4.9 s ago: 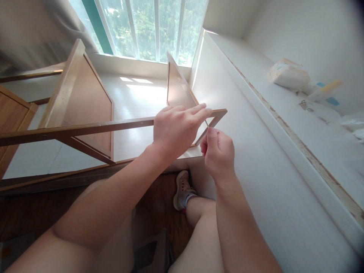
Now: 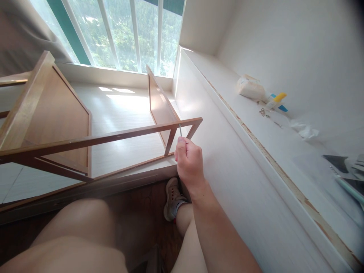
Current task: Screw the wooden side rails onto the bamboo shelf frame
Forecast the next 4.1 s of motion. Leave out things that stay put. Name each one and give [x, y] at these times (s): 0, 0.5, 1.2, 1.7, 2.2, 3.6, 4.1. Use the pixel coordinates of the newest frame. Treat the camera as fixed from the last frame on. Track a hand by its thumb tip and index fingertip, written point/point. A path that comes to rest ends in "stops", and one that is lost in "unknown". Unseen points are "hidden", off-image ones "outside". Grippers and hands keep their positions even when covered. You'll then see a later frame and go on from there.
right hand: [181, 139]/[179, 156] [180, 139]/[179, 156] [180, 139]/[179, 156] [179, 138]/[177, 156] [182, 143]/[182, 163] [185, 139]/[186, 159] [186, 139]/[189, 155]

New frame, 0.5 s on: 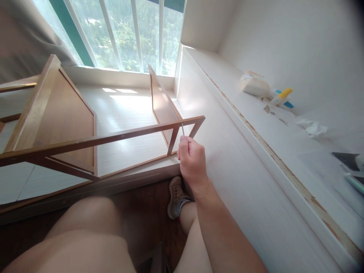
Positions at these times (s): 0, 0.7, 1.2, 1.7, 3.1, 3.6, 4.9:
right hand: [183, 138]/[181, 155] [183, 138]/[182, 154] [182, 137]/[180, 155] [184, 142]/[184, 161] [188, 138]/[189, 157] [189, 137]/[191, 154] [188, 136]/[186, 156]

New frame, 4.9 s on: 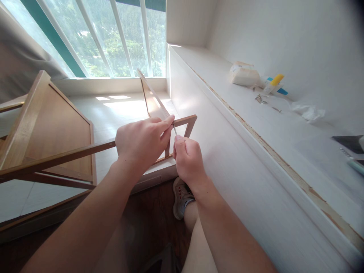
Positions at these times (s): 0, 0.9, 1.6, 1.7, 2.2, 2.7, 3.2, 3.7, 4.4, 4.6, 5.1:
right hand: [177, 136]/[177, 157] [178, 137]/[178, 157] [176, 138]/[180, 156] [175, 138]/[179, 156] [176, 139]/[179, 156] [177, 138]/[180, 156] [176, 137]/[178, 157] [177, 137]/[181, 154] [179, 137]/[183, 153] [178, 137]/[181, 155] [175, 137]/[179, 155]

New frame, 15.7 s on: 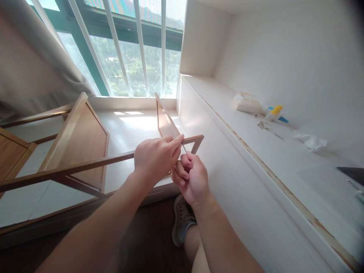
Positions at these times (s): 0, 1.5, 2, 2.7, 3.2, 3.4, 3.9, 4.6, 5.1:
right hand: [187, 153]/[192, 169] [186, 155]/[193, 165] [185, 153]/[190, 167] [185, 151]/[186, 170] [184, 154]/[190, 166] [184, 152]/[190, 165] [191, 153]/[196, 167] [187, 155]/[180, 163] [184, 152]/[176, 149]

